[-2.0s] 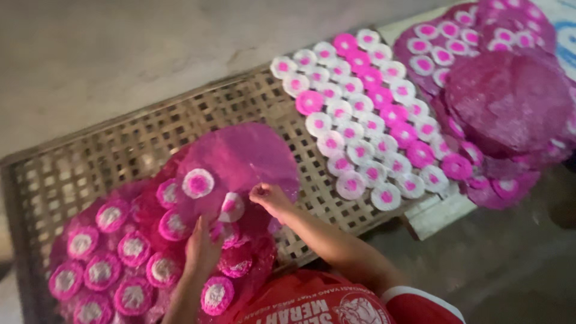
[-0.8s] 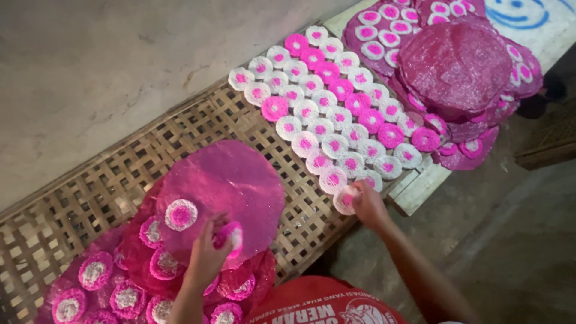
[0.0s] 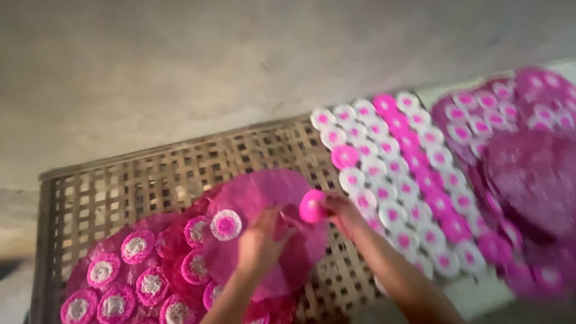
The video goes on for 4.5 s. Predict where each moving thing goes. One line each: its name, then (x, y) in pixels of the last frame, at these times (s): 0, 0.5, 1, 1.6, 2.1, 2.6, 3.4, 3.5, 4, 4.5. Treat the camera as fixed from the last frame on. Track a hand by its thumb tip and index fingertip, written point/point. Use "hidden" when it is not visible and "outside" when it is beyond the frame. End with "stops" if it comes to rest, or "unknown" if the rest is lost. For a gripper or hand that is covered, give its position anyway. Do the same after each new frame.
pink cracker with white center: (313, 206) (301, 121) stops
white cracker with pink center: (226, 225) (226, 225) (244, 199) (310, 139) stops
round pink plastic sheet: (265, 229) (271, 220) (278, 218) (254, 229) (270, 232) (489, 116) (530, 159) stops
pink cracker with white center: hidden hidden hidden hidden hidden hidden (267, 204) (267, 204) (250, 199) (296, 161)
left hand: (295, 229)/(283, 204) (212, 230)/(204, 219) (228, 206)/(231, 202) (189, 238)/(190, 236) (232, 203)/(239, 204) (296, 225)/(295, 213) (234, 270)/(225, 260) (225, 265)/(218, 253) (205, 229)/(203, 217) (218, 201)/(209, 194)
right hand: (325, 200)/(322, 198) (302, 119)/(302, 110) (266, 160)/(267, 162) (312, 137)/(310, 128) (276, 181)/(272, 178) (548, 131)/(550, 123) (543, 152)/(548, 150) (452, 149)/(453, 144) (249, 212)/(245, 202) (300, 156)/(299, 151)

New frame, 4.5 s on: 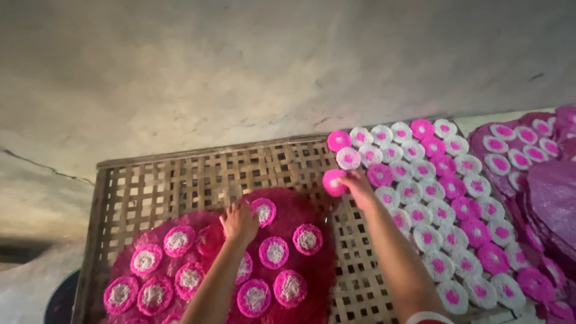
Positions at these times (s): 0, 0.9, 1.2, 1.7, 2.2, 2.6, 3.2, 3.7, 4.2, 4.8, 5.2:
pink cracker with white center: (335, 182) (354, 179) stops
pink cracker with white center: (263, 212) (329, 201) (362, 200) stops
pink cracker with white center: (308, 239) (308, 239) (307, 242) (330, 237) (369, 218) stops
pink cracker with white center: (274, 252) (274, 252) (274, 252) (274, 252) (273, 250) (313, 253) (375, 240) (378, 247) stops
pink cracker with white center: (290, 288) (290, 288) (290, 288) (290, 288) (290, 288) (290, 288) (290, 285) (357, 273) (374, 273) (388, 274) (388, 274)
pink cracker with white center: (254, 298) (254, 298) (254, 298) (254, 298) (254, 298) (254, 298) (254, 298) (254, 298) (248, 300) (263, 316) (370, 322)
left hand: (256, 214)/(248, 206) (328, 208)/(317, 194) (299, 241)/(296, 222) (336, 241)/(326, 228) (267, 250)/(266, 231) (321, 262)/(313, 252) (286, 281)/(282, 270) (360, 274)/(355, 265) (246, 292)/(249, 274) outside outside
right hand: (339, 177)/(338, 172) (339, 196)/(333, 195) (363, 199)/(368, 189) (343, 227)/(331, 236) (372, 217)/(377, 204) (335, 241)/(326, 252) (379, 241)/(384, 228) (369, 269)/(360, 265) (374, 273)/(381, 263) outside/(343, 311) (378, 323)/(375, 312)

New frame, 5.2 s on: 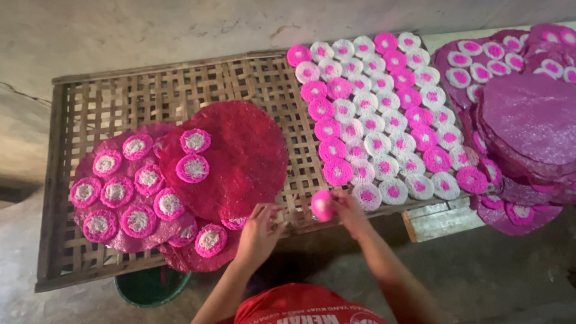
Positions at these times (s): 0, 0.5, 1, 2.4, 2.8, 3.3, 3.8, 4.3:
round dark red plastic sheet: (225, 160) (225, 160) (248, 150) (217, 115) (211, 116) (208, 117) (323, 80) (542, 100)
pink cracker with white center: (322, 206) (337, 190) (345, 182) stops
pink cracker with white center: (195, 141) (195, 141) (211, 132) (278, 44) stops
pink cracker with white center: (193, 168) (193, 168) (193, 168) (189, 117) (276, 68) (283, 60) (285, 61) (288, 63)
round pink plastic sheet: (131, 187) (131, 187) (131, 187) (131, 187) (131, 187) (131, 187) (131, 187) (152, 183)
left hand: (285, 224)/(282, 208) (226, 210)/(221, 198) (188, 140)/(183, 134) (169, 120)/(177, 121) (159, 123)/(168, 123) (160, 124)/(164, 124) (234, 120)/(236, 109) (193, 186)/(189, 183)
right hand: (327, 201)/(326, 195) (339, 185)/(348, 164) (203, 132)/(204, 123) (208, 99)/(217, 103) (277, 66)/(278, 68) (286, 56)/(292, 45) (366, 98)/(363, 94) (556, 130)/(558, 139)

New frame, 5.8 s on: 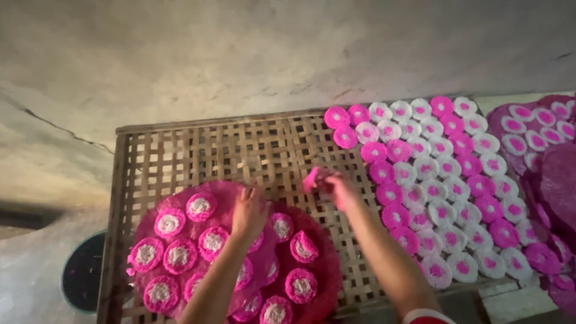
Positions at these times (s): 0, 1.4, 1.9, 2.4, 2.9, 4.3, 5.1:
round pink plastic sheet: (203, 252) (249, 220) (243, 220) stops
pink cracker with white center: (311, 180) (361, 151) (352, 157) stops
pink cracker with white center: (201, 206) (201, 206) (285, 177) (355, 183) (358, 177) stops
pink cracker with white center: (255, 239) (255, 239) (255, 239) (283, 226) (325, 218) (367, 201) (367, 201)
pink cracker with white center: (213, 242) (213, 242) (213, 242) (213, 242) (213, 242) (366, 227) (375, 226)
pink cracker with white center: (241, 273) (241, 273) (241, 273) (241, 273) (241, 273) (241, 273) (345, 260)
left hand: (266, 203)/(266, 190) (250, 181)/(243, 169) (288, 183)/(271, 166) (275, 222)/(271, 208) (324, 226)/(314, 207) (247, 248)/(247, 233) (256, 263)/(250, 247)
right hand: (323, 178)/(318, 175) (335, 166)/(339, 152) (293, 177)/(286, 175) (357, 180)/(361, 169) (331, 214)/(319, 215) (366, 225)/(372, 219) (349, 259)/(346, 251)

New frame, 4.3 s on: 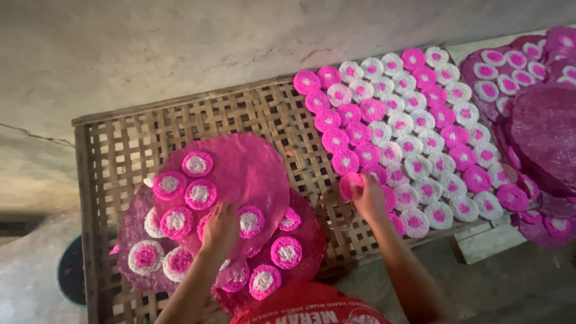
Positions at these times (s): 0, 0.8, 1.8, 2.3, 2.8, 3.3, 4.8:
round pink plastic sheet: (222, 198) (222, 198) (222, 198) (222, 198) (237, 194) (248, 192) (233, 159)
pink cracker with white center: (352, 186) (361, 179) stops
pink cracker with white center: (248, 221) (335, 220) (369, 206) stops
pink cracker with white center: (210, 227) (210, 227) (348, 239) (378, 232) stops
pink cracker with white center: (197, 164) (197, 164) (197, 164) (197, 164) (197, 164) (209, 155) (297, 77)
pink cracker with white center: (168, 184) (168, 184) (168, 184) (168, 184) (168, 184) hidden (263, 107)
left hand: (236, 220)/(235, 206) (247, 232)/(239, 218) (309, 246)/(306, 233) (237, 216)/(237, 213) (173, 188)/(162, 189) (193, 191)/(190, 173) (175, 150)/(181, 151)
right hand: (352, 184)/(357, 178) (338, 218)/(335, 211) (344, 240)/(347, 231) (379, 233)/(392, 217) (246, 180)/(242, 171) (210, 166)/(214, 162) (274, 107)/(273, 104)

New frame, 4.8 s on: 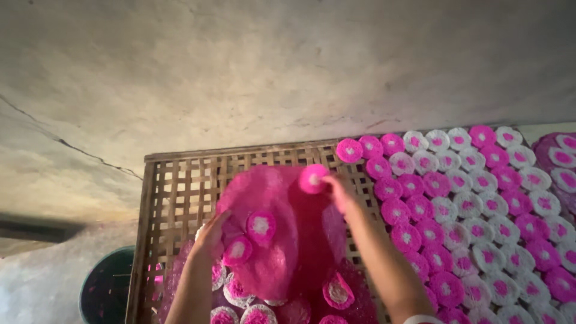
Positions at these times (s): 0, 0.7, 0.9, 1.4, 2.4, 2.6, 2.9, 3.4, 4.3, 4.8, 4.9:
round pink plastic sheet: (281, 229) (294, 230) (298, 229) (286, 228) (290, 230) (296, 232) (278, 227) (271, 242) outside outside outside
pink cracker with white center: (314, 178) (358, 174) stops
pink cracker with white center: (238, 250) (263, 244) (273, 243) (294, 244) (364, 196) stops
pink cracker with white center: (261, 226) hidden hidden hidden hidden (288, 245) (313, 240) (367, 218) (355, 216) stops
left hand: (228, 212)/(232, 213) (244, 238)/(253, 234) (256, 235)/(262, 232) (243, 247)/(249, 245) (277, 245)/(268, 231) (275, 253)/(253, 229) (237, 250)/(229, 239) (226, 259)/(213, 246) (344, 303)/(333, 277) (331, 289)/(317, 282) (337, 290)/(322, 277)
right hand: (324, 177)/(322, 173) (310, 205)/(312, 205) (297, 231)/(293, 227) (299, 237)/(293, 240) (296, 234)/(297, 230) (287, 241)/(286, 239) (318, 238)/(316, 235) (371, 217)/(377, 206) outside outside outside

